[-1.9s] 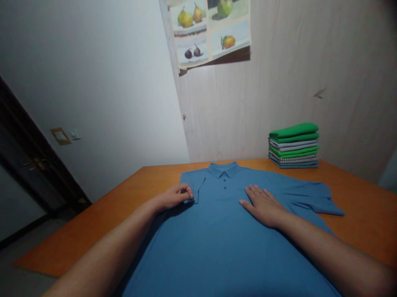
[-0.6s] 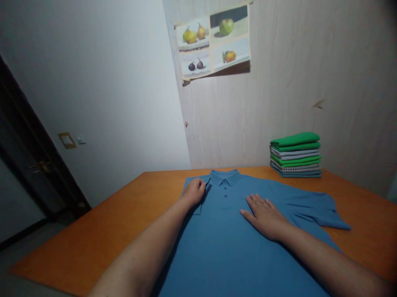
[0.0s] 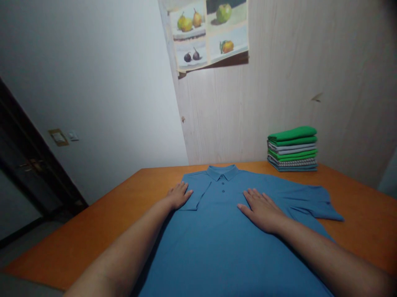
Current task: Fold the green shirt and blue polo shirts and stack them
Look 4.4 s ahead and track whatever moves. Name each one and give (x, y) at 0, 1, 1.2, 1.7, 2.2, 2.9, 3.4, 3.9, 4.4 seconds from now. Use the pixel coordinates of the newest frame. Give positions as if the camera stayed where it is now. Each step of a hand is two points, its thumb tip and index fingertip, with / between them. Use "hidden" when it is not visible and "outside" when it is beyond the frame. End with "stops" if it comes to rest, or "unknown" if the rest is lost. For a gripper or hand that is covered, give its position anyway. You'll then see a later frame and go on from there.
blue polo shirt: (223, 229) (231, 230) (231, 230) (231, 230) (231, 227) stops
left hand: (193, 191)/(189, 185) (226, 210)/(217, 195) stops
right hand: (239, 206)/(244, 193) (238, 203)/(244, 190) (245, 193)/(248, 185) (298, 171)/(295, 173) (315, 190)/(330, 193) (309, 175)/(309, 177) (262, 165)/(267, 171) (288, 184)/(293, 187) (295, 197)/(300, 201)

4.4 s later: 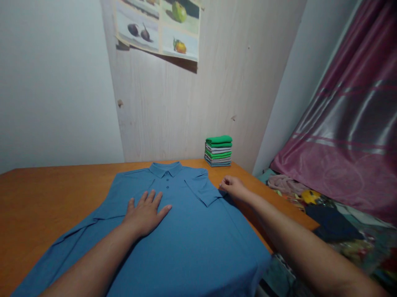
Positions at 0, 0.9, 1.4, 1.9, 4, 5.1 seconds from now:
blue polo shirt: (172, 223) (175, 221) (182, 222) (180, 220) (173, 217) (176, 221)
right hand: (220, 186)/(222, 188) (214, 193)/(214, 193) (214, 193)/(213, 192) (214, 193)/(213, 192) (215, 193)/(214, 192) (225, 177)/(222, 175)

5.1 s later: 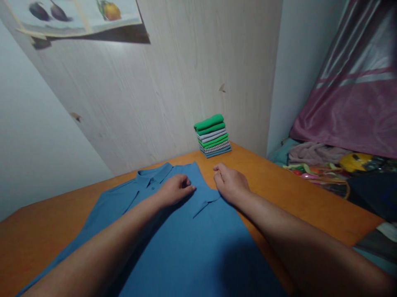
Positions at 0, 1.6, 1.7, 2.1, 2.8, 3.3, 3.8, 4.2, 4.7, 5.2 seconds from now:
blue polo shirt: (169, 235) (163, 250) (144, 277) (137, 291) (139, 296) (136, 296) (135, 296) (137, 293) (137, 293) (138, 290)
right hand: (216, 173)/(214, 170) (224, 189)/(226, 188) (228, 194)/(231, 196) (235, 218)/(245, 229) (236, 215)/(244, 225) stops

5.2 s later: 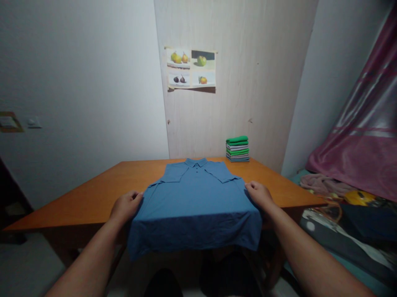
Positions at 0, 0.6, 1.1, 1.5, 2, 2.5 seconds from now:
blue polo shirt: (196, 198) (196, 198) (195, 198) (194, 200) (197, 199) (196, 206)
left hand: (144, 193)/(142, 199) (144, 193)/(142, 200) (145, 194)/(142, 201) (132, 205)/(133, 207) (147, 243)/(147, 240) (115, 265)/(120, 260)
right hand: (246, 184)/(249, 192) (246, 184)/(250, 192) (246, 185)/(249, 193) (250, 193)/(250, 200) (248, 233)/(248, 231) (272, 246)/(271, 251)

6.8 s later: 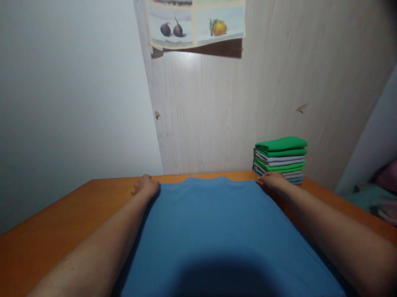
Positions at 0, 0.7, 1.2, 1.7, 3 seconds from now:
blue polo shirt: (214, 231) (209, 225) (209, 225) (209, 225) (192, 222)
right hand: (258, 179)/(261, 182) (210, 191)/(216, 180) (211, 190)/(219, 180) (211, 190)/(219, 181) (339, 285)/(309, 252)

